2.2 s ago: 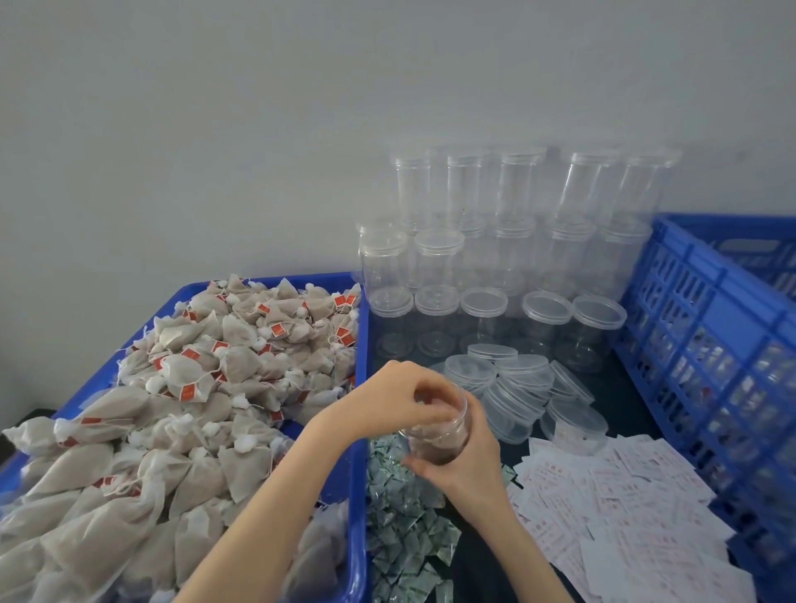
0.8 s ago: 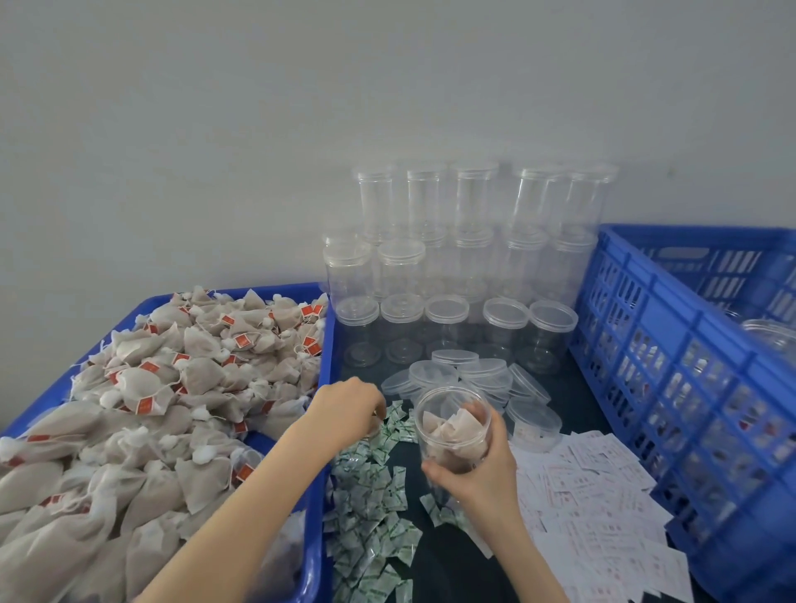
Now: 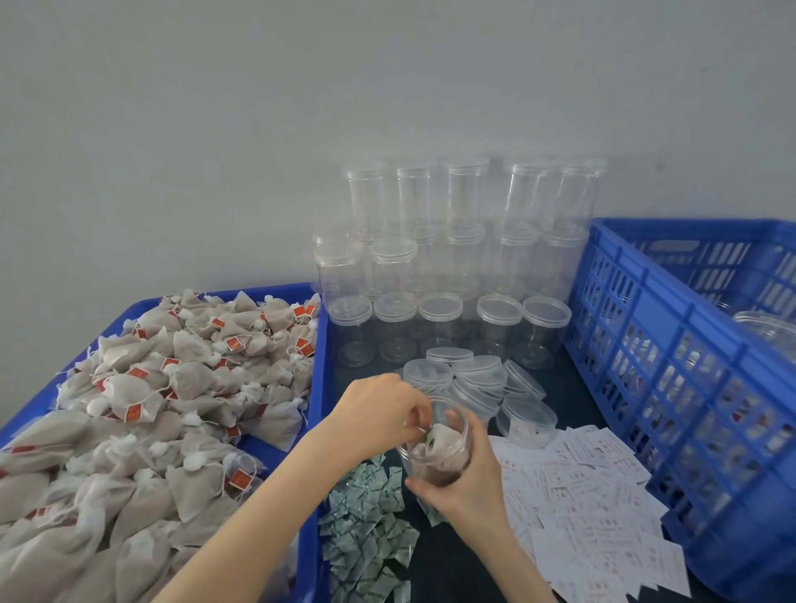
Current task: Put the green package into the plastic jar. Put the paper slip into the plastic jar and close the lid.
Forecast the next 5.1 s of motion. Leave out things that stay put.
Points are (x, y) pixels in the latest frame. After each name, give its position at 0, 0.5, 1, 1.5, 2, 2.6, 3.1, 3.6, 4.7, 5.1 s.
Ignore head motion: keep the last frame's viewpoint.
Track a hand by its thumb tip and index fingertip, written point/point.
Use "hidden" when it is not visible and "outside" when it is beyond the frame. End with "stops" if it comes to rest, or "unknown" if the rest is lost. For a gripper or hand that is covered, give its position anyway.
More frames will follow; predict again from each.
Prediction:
clear plastic jar with cloth bags: (437, 450) (496, 448) (544, 431) (536, 433) (528, 430) (523, 426) (527, 426) (506, 432) (516, 431) (512, 405)
small green packet: (427, 436) (475, 442) (523, 424) (514, 427) (507, 426) (503, 419) (507, 419) (486, 423) hidden hidden
white printed paper slip: hidden hidden hidden hidden hidden (483, 470) (477, 426) (510, 391) (503, 423) (499, 390)
white cloth tea bag: (445, 444) (503, 442) (552, 428) (544, 431) (536, 427) (532, 422) (536, 421) hidden hidden hidden
left hand: (427, 424)/(431, 418) (444, 387)/(452, 389) (502, 488)/(479, 467) (485, 458)/(477, 456) (477, 456)/(476, 463) (478, 456)/(474, 462) (477, 412)/(478, 418) (496, 371)/(498, 362) (510, 405)/(521, 384) (520, 423)/(515, 329)
right hand: (403, 484)/(443, 410) (454, 488)/(496, 422) (501, 465)/(550, 407) (494, 470)/(544, 409) (488, 465)/(536, 403) (483, 460)/(531, 400) (486, 461)/(537, 398) (470, 468)/(514, 398) (477, 470)/(520, 403) (486, 447)/(513, 365)

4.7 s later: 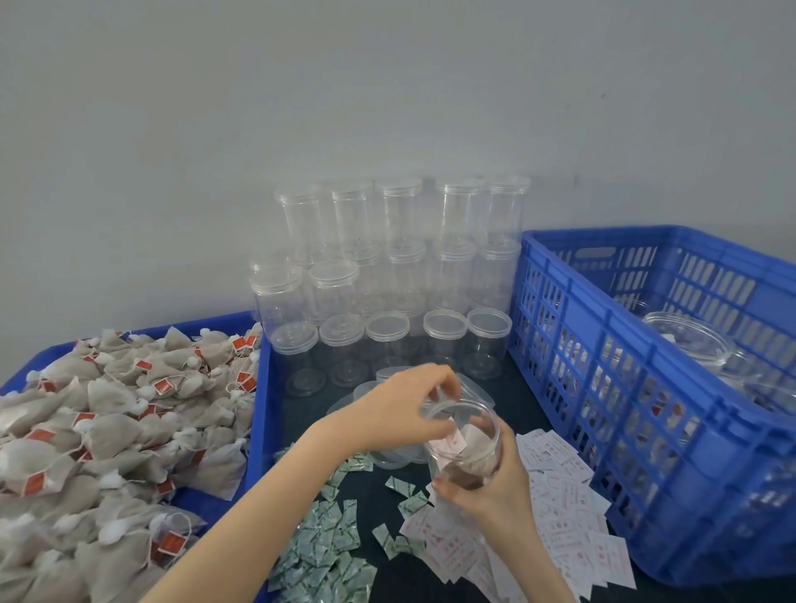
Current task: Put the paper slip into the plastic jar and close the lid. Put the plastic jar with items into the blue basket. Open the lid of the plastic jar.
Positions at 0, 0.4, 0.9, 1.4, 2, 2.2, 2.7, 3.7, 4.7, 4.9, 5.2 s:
clear plastic jar with cloth bags: (464, 449) (457, 423) (447, 413) (509, 369) (622, 220) (643, 240) (632, 300) (635, 297) (631, 304) stops
white printed paper slip: (448, 444) (442, 409) (440, 405) (490, 344) (611, 199) (632, 219) hidden hidden hidden hidden hidden
left hand: (454, 425)/(463, 402) (464, 441)/(454, 347) (471, 442)/(436, 340) (463, 401)/(448, 365) (448, 440)/(465, 443) (452, 445)/(469, 449) (447, 442)/(463, 447) (436, 432)/(453, 435) (434, 429)/(453, 429) (429, 424)/(449, 423) (390, 391)/(406, 381)
right hand: (428, 494)/(465, 419) (434, 470)/(456, 382) (427, 421)/(442, 367) (480, 351)/(499, 325) (600, 201)/(634, 187) (618, 227)/(654, 226) (593, 304)/(607, 280) (609, 316)/(614, 273) (560, 231)/(564, 203) (479, 217)/(472, 201) (367, 290)/(385, 265)

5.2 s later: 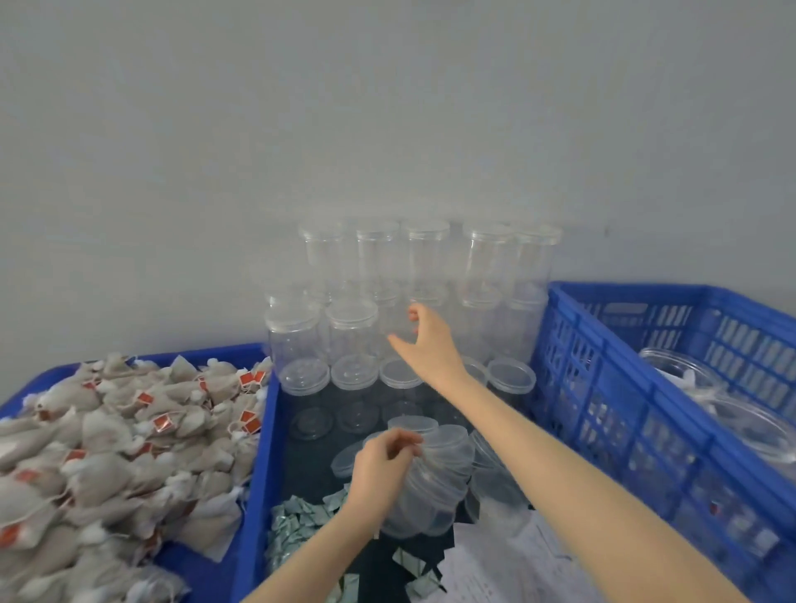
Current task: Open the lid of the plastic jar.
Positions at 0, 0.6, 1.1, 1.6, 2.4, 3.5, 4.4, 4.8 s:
clear plastic jar: (353, 334) (354, 333) (364, 340) (385, 412) (413, 432) (407, 432) (396, 434) (398, 436)
clear round plastic lid: (352, 311) (352, 312) (362, 316) (385, 380) (412, 407) (405, 398) (393, 406) (397, 411)
left hand: (404, 450)/(423, 441) (364, 433)/(382, 423) (365, 426)/(375, 409) (411, 394)/(351, 314) (440, 421)/(408, 369) (393, 427)/(386, 361) (410, 436)/(389, 367) (410, 442)/(388, 364)
right hand: (387, 336)/(407, 310) (332, 357)/(381, 329) (348, 364)/(388, 330) (377, 455)/(391, 389) (372, 468)/(409, 409) (380, 455)/(419, 397) (372, 471)/(405, 401) (375, 473)/(412, 406)

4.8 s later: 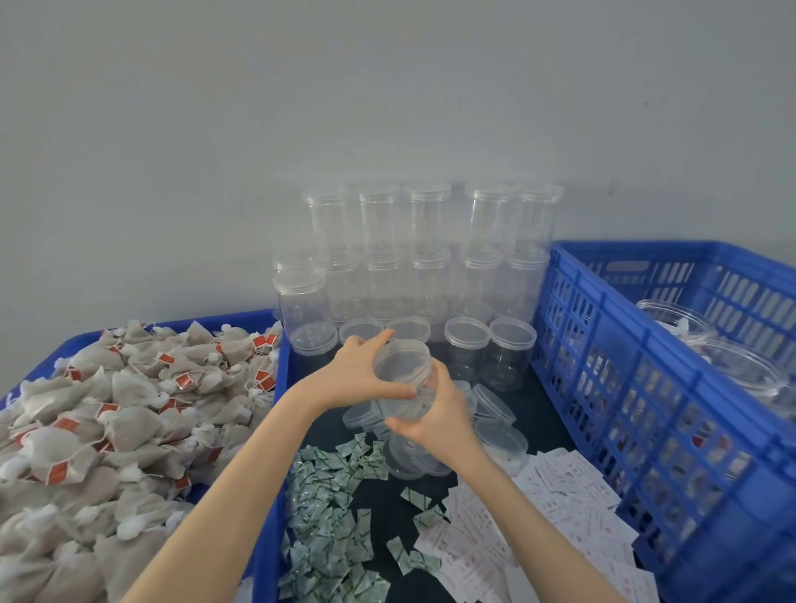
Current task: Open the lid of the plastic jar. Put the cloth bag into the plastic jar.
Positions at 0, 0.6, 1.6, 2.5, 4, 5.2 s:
clear plastic jar: (404, 387) (415, 393) (423, 395) (434, 412) (443, 395) (315, 430)
clear round plastic lid: (402, 362) (413, 372) (419, 371) (433, 395) (358, 402) hidden
left hand: (415, 389)/(393, 321) (429, 408)/(412, 333) (432, 408)/(431, 341) (442, 439)/(449, 353) (376, 395)/(345, 387) (255, 441)/(249, 435)
right hand: (383, 420)/(417, 360) (388, 427)/(428, 363) (399, 422)/(445, 362) (404, 436)/(451, 375) (416, 427)/(467, 366) (289, 480)/(327, 403)

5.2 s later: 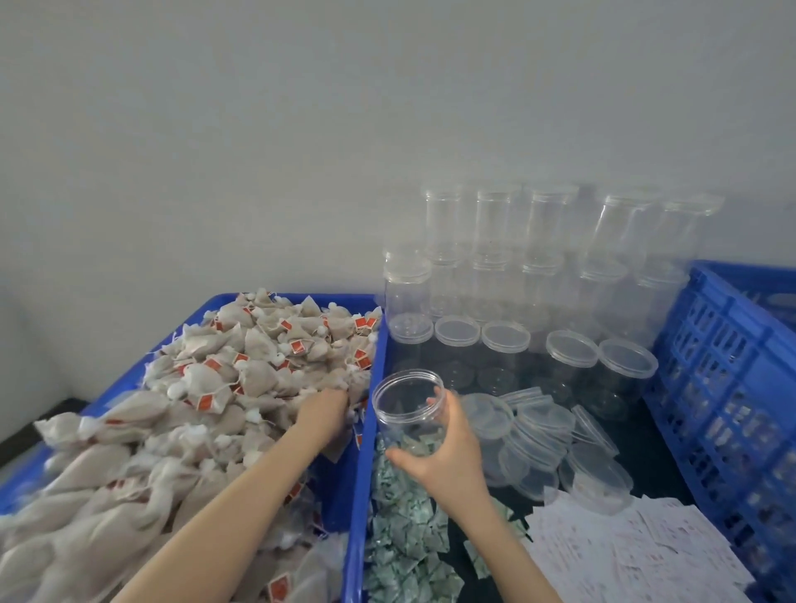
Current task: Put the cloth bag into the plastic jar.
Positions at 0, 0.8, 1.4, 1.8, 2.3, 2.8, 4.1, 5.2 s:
clear plastic jar: (412, 414) (402, 424) (406, 418) (406, 417) (412, 419) (410, 422) (416, 432) (416, 421)
white cloth tea bag: (336, 438) (351, 372) (405, 429) (403, 448) (403, 450) (403, 451) hidden (407, 449)
white cloth tea bag: hidden hidden hidden hidden hidden (297, 360) (419, 432) (434, 442)
left hand: (348, 413)/(343, 406) (355, 330)/(364, 333) (406, 410)/(413, 404) (393, 359)/(397, 360) (267, 383)/(258, 365) (278, 352)/(290, 348) (421, 406)/(437, 401) (328, 378)/(334, 363)
right hand: (383, 454)/(426, 391) (375, 467)/(411, 402) (379, 455)/(410, 385) (381, 457)/(415, 388) (387, 454)/(422, 388) (384, 460)/(421, 393) (388, 459)/(420, 391) (397, 453)/(420, 404)

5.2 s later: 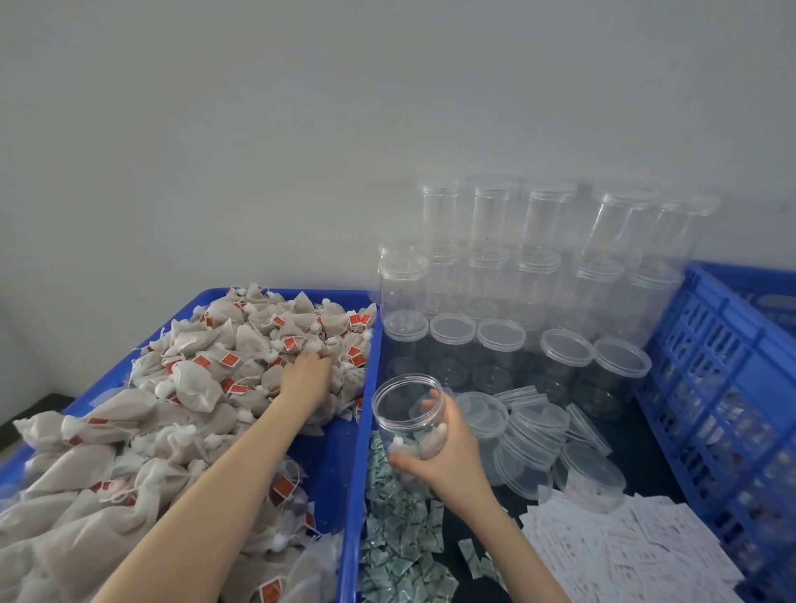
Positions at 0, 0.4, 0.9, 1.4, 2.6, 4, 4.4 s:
white cloth tea bag: hidden (349, 387) (343, 368) (401, 405) (403, 448) hidden hidden
white cloth tea bag: hidden hidden hidden hidden (273, 398) (396, 428) (409, 442)
left hand: (322, 375)/(327, 360) (345, 372)/(347, 360) (346, 347)/(343, 339) (407, 385)/(408, 377) (270, 410)/(273, 404) (410, 405)/(416, 402) (413, 392)/(420, 397)
right hand: (393, 453)/(417, 403) (394, 454)/(421, 398) (387, 459)/(412, 407) (380, 464)/(410, 399) (381, 471)/(412, 407) (374, 468)/(409, 394) (384, 470)/(420, 401)

